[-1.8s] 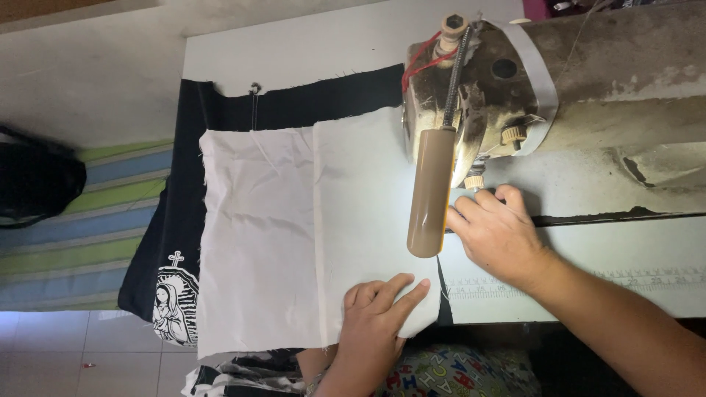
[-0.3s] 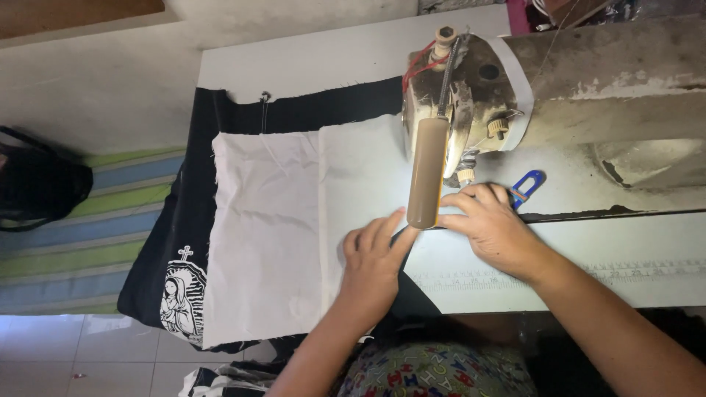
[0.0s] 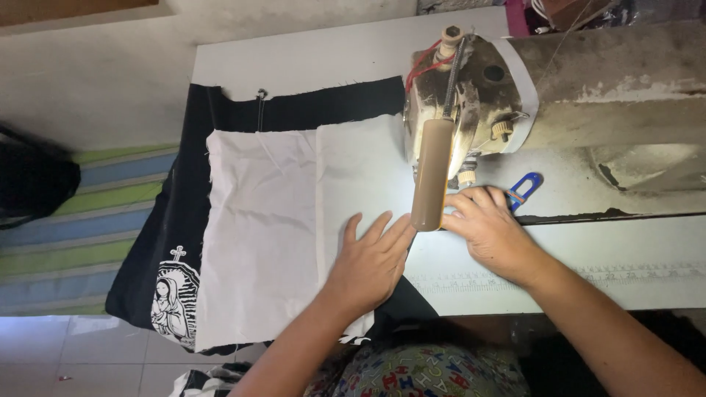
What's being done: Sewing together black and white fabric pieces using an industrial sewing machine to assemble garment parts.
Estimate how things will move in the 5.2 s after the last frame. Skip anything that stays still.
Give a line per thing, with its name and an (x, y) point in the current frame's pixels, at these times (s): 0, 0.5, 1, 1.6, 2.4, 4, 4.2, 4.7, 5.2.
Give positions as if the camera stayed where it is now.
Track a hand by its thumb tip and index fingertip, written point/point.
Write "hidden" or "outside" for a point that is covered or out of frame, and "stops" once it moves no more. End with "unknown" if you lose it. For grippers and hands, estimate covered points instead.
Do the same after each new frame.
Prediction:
black printed garment piece with white pocket lining: (292, 215) (283, 210) (273, 204) (272, 229) (263, 199) (255, 247) (265, 263) (235, 367) outside
blue thread snips: (522, 191) (522, 191) (500, 209) (439, 206) (540, 193) (564, 193) stops
left hand: (399, 250)/(415, 230) (401, 243)/(411, 216) (393, 206)/(402, 180) (406, 205)/(371, 183) (311, 130)/(301, 107) (222, 354)/(222, 323) (159, 383)/(161, 357) unknown
right hand: (459, 218)/(435, 226) (469, 214)/(431, 219) (508, 207)/(489, 191) (441, 218)/(462, 219) (537, 202)/(558, 207) (383, 239)/(358, 224) (381, 322)/(372, 275) outside (618, 269)/(620, 256)

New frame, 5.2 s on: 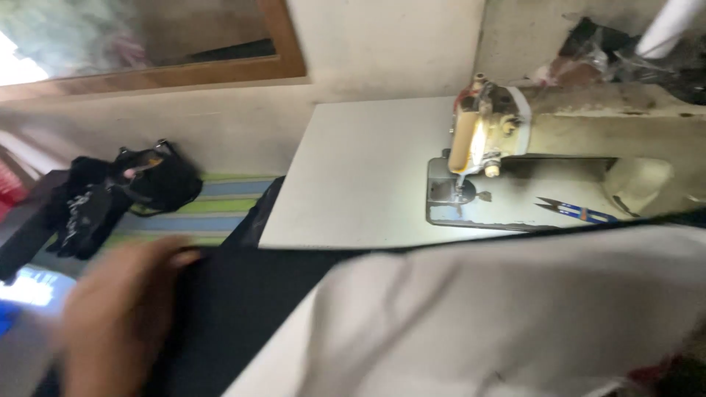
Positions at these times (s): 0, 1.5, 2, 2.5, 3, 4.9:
black printed garment piece with white pocket lining: (364, 325) (426, 252) (427, 252) (430, 253) (451, 256) (452, 240)
left hand: (180, 273)/(186, 253) (426, 201)/(422, 196) (427, 198)/(415, 192) (445, 226)/(443, 205) (459, 214)/(461, 194) (458, 202)/(462, 188)
right hand: (607, 244)/(608, 235) (514, 214)/(523, 206) (515, 209)/(520, 206) (535, 224)/(548, 227) (552, 198)/(560, 205) unknown

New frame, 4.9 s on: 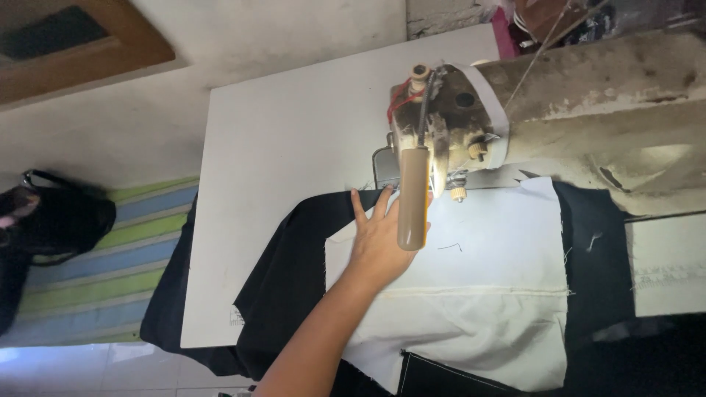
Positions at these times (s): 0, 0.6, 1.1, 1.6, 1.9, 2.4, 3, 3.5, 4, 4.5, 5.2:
black printed garment piece with white pocket lining: (425, 281) (427, 281) (475, 286) (471, 262) (278, 272) (300, 265) (299, 259) stops
left hand: (424, 229)/(425, 203) (416, 231)/(421, 207) (383, 349)/(386, 349) (263, 384)/(241, 357) (227, 216)/(219, 180) (286, 247)/(280, 217) (239, 268)/(217, 266) (365, 249)/(373, 225) (410, 245)/(414, 212) (407, 242)/(414, 215) (254, 285)/(235, 285)

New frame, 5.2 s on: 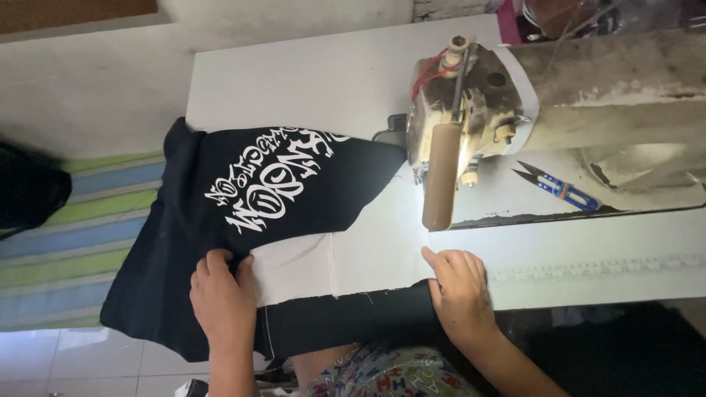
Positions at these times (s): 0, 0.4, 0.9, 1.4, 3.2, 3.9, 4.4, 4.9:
black printed garment piece with white pocket lining: (292, 232) (290, 233) (291, 232) (285, 223) (280, 196) (283, 190) stops
left hand: (246, 259)/(224, 258) (222, 255)/(211, 265) (404, 250)/(418, 224) (405, 250)/(419, 224) (404, 242)/(420, 217) (405, 223)/(421, 199) (403, 208)/(421, 191) (407, 209)/(423, 191)
right hand: (437, 273)/(425, 249) (438, 271)/(426, 254) (445, 276)/(429, 256) (437, 265)/(422, 249) (530, 218)/(519, 208) unknown

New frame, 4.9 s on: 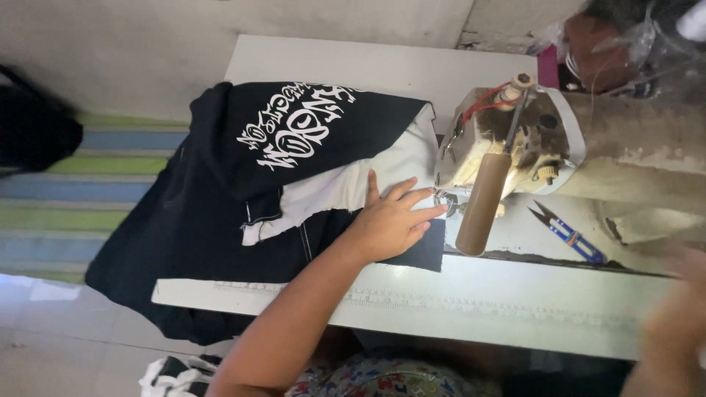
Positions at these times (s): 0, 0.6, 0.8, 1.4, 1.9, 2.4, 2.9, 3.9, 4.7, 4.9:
black printed garment piece with white pocket lining: (309, 179) (330, 155) (357, 111) (358, 103) (342, 109) (332, 131) (315, 157) (303, 137) (290, 134) (309, 117)
blue thread snips: (571, 236) (571, 236) (571, 236) (559, 228) (572, 246) (457, 233) (485, 220) (536, 250) stops
left hand: (425, 226)/(443, 211) (397, 193)/(402, 180) (419, 174)/(421, 165) (420, 181)/(424, 163) (404, 175)/(401, 146) (396, 198)/(358, 186) (295, 259)/(321, 232) (319, 108)/(300, 77) (314, 85)/(315, 78) (374, 199)/(379, 189)
right hand: (688, 262)/(677, 250) (491, 146)/(496, 151) (520, 192)/(523, 197) (539, 236)/(567, 217) (578, 254)/(576, 234) (451, 241)/(471, 245) (482, 232)/(499, 242) (315, 251)/(303, 213) (309, 216)/(302, 186) (343, 198)/(340, 173)

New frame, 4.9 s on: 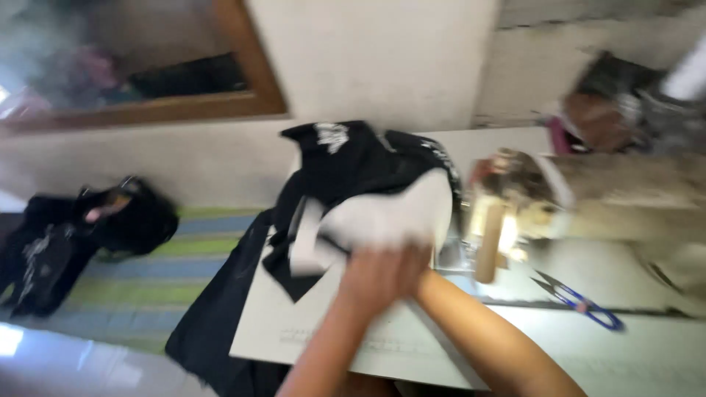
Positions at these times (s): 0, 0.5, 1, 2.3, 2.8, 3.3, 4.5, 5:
black printed garment piece with white pocket lining: (359, 204) (374, 296) (379, 269) (383, 261) (383, 260) (373, 238) (377, 234) (375, 219)
left hand: (413, 263)/(416, 254) outside (430, 294)/(416, 290) (417, 307)/(414, 303) (488, 345)/(481, 312) (466, 311)/(469, 283) (455, 298)/(465, 288) (458, 282)/(460, 277)
right hand: (390, 268)/(386, 247) outside/(435, 371) (463, 317)/(455, 292) (494, 309)/(507, 286) (500, 304)/(497, 303) (504, 286)/(490, 287) (510, 335)/(478, 327) (499, 301)/(479, 304)

